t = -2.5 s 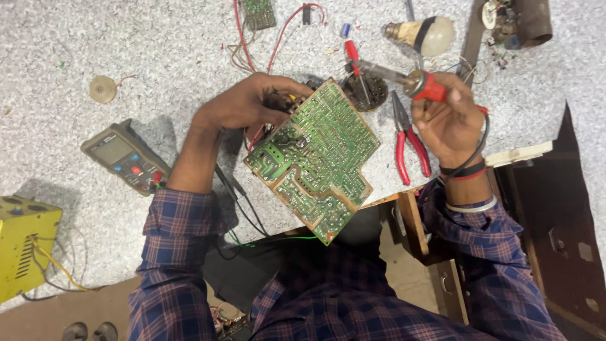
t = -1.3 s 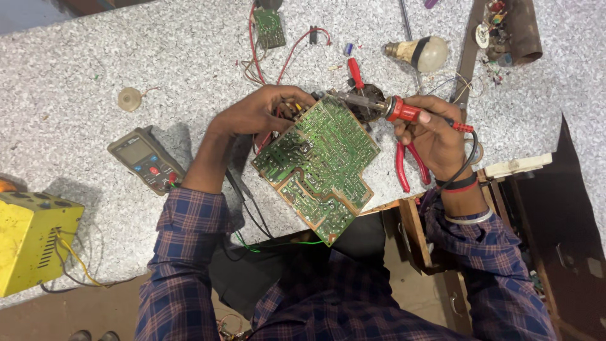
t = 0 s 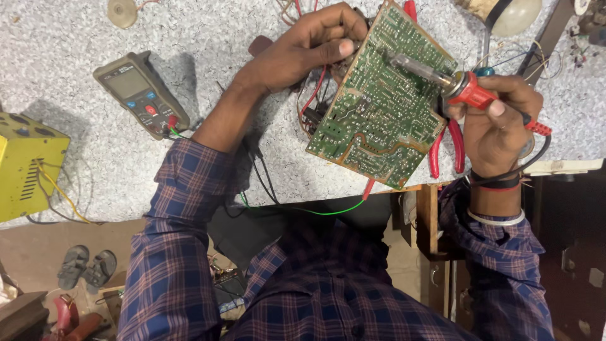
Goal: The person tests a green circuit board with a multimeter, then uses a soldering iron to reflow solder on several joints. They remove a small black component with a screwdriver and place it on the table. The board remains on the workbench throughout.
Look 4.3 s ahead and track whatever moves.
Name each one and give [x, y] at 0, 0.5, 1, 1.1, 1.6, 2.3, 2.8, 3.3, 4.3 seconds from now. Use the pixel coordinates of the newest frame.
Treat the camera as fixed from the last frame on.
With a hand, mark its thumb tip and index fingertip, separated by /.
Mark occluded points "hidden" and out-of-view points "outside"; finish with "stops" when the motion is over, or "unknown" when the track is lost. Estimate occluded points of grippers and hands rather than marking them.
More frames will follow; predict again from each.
red-handled soldering iron: [467, 90] [454, 89] [453, 82] [457, 82] [470, 97] [469, 102] [461, 104] [459, 102] [451, 114]
left hand: [352, 50]/[363, 45] [352, 46]/[363, 37] [353, 52]/[367, 30] [351, 67]/[368, 32] [349, 93]/[370, 45] [349, 98]/[372, 49] [348, 95]/[365, 55] [348, 96]/[366, 56] [352, 97]/[365, 58]
right hand: [495, 105]/[479, 92] [481, 99]/[466, 86] [480, 93]/[465, 79] [485, 92]/[469, 78] [505, 107]/[487, 96] [499, 115]/[484, 98] [490, 117]/[476, 96] [490, 114]/[478, 97] [456, 144]/[465, 121]

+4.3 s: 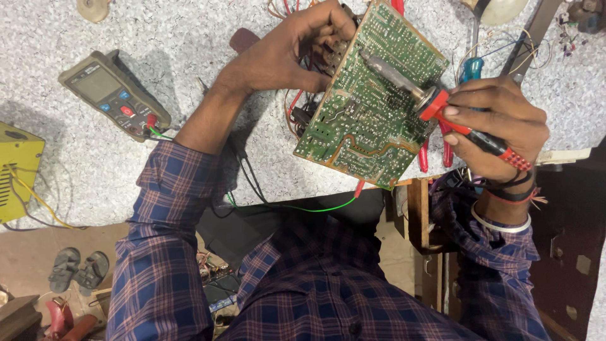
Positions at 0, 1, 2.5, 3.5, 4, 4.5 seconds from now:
green circuit board: [370, 98] [370, 98] [370, 108] stops
red-handled soldering iron: [436, 105] [437, 97] [431, 92] stops
left hand: [335, 90]/[346, 49] [343, 87]/[356, 42] [337, 72]/[352, 40] [342, 76]/[359, 41] [343, 77]/[360, 39] [344, 81]/[360, 38]
right hand: [441, 136]/[450, 113] [451, 126]/[453, 105] [445, 116]/[449, 96] [459, 110]/[454, 92] stops

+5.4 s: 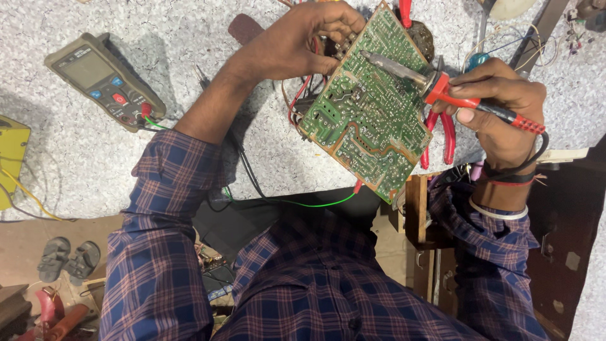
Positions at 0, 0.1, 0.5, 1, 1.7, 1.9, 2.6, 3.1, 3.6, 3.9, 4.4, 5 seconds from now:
red-handled soldering iron: [438, 89] [439, 89] [441, 89] [438, 90] [439, 91] [438, 93] [436, 95] [437, 94] [439, 94] [438, 95] [439, 95] [451, 87]
left hand: [346, 69]/[367, 30] [344, 69]/[367, 29] [345, 68]/[365, 33] [341, 70]/[364, 34] [342, 71]/[365, 36] [345, 73]/[366, 38] [344, 73]/[364, 40] [345, 79]/[362, 38] [361, 61]/[360, 36] [366, 67]/[363, 36] [348, 77]/[368, 38] [349, 77]/[362, 46]
right hand: [458, 113]/[457, 95] [461, 113]/[458, 94] [460, 112]/[458, 93] [460, 114]/[457, 93] [461, 114]/[458, 94] [457, 115]/[456, 96] [454, 120]/[453, 101] [456, 118]/[456, 99] [455, 117]/[457, 97] [457, 118]/[457, 96] [457, 116]/[457, 101] [474, 108]/[470, 89]

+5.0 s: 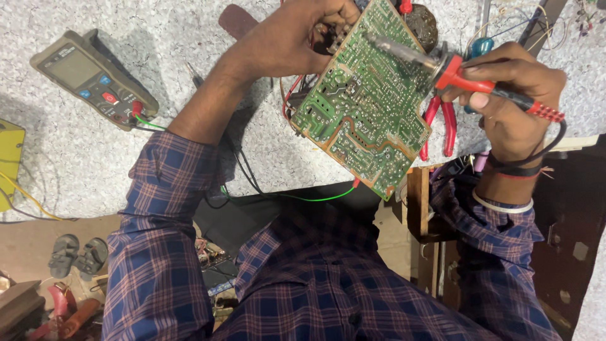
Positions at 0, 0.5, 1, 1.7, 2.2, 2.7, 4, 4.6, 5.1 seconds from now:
red-handled soldering iron: [450, 73] [442, 74] [445, 69] [439, 79] [439, 77] [441, 78] hidden hidden hidden
small black component: [335, 37] [336, 38] [335, 37] [337, 38] [340, 35] [332, 29] outside outside [328, 12]
left hand: [343, 66]/[355, 32] [339, 69]/[360, 23] [342, 66]/[360, 19] [356, 67]/[355, 22] [356, 53]/[350, 25] [342, 46]/[351, 21] [341, 27]/outside outside/[344, 1] outside/[338, 7]
right hand: [474, 94]/[469, 74] [464, 96]/[461, 75] [472, 89]/[465, 76] [459, 103]/[459, 82] [462, 102]/[460, 79] [468, 99]/[465, 75] unknown

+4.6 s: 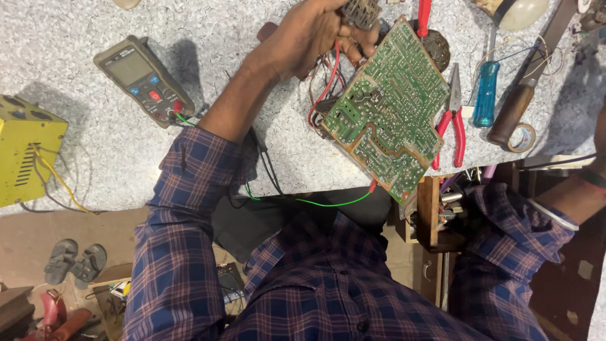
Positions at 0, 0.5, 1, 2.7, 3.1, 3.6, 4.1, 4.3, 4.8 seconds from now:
small red screwdriver: [423, 21] [423, 21] [423, 21] [474, 40] [428, 96] [427, 96] [422, 96] [428, 94] [433, 92]
small black component: [361, 12] [357, 31] [366, 49] [364, 70] stops
left hand: outside/[372, 22] outside/[365, 28] [379, 17]/[387, 38] [356, 20]/[363, 60] [355, 27]/[364, 59] [357, 25]/[367, 57] [354, 25]/[369, 54] [354, 25]/[368, 55] [356, 26]/[368, 61]

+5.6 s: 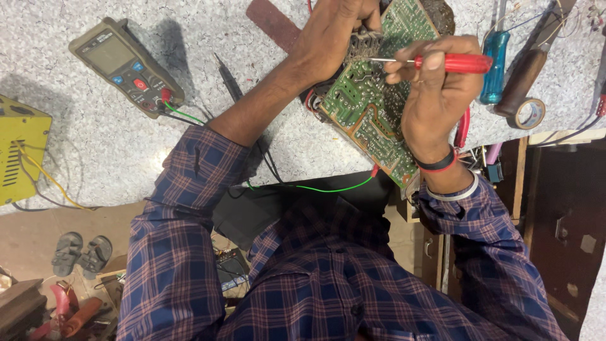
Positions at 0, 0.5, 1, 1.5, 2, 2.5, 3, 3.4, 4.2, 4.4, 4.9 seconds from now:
small red screwdriver: [441, 63] [449, 58] [439, 54] [446, 54] [445, 52] [460, 50] [460, 53] [458, 53] [476, 67] [456, 71] [448, 73]
small black component: [365, 46] [364, 46] [362, 46] [365, 45] [365, 46] [355, 35] [361, 20] [357, 23] [370, 6] [381, 21] [385, 18]
left hand: outside/[367, 32] outside/[364, 31] outside/[361, 41] outside/[360, 38] outside/[367, 39] outside/[368, 20] [393, 44]/[394, 28] [390, 55]/[380, 48] outside [382, 15]/outside [385, 30]/outside
right hand: [438, 55]/[433, 52] [445, 51]/[433, 52] [444, 47]/[428, 47] [443, 48]/[431, 46] [447, 43]/[432, 43] [477, 43]/[461, 35] [469, 46]/[457, 37] [469, 45]/[458, 35] [483, 67]/[445, 50] [457, 62]/[443, 41] [437, 59]/[423, 48]

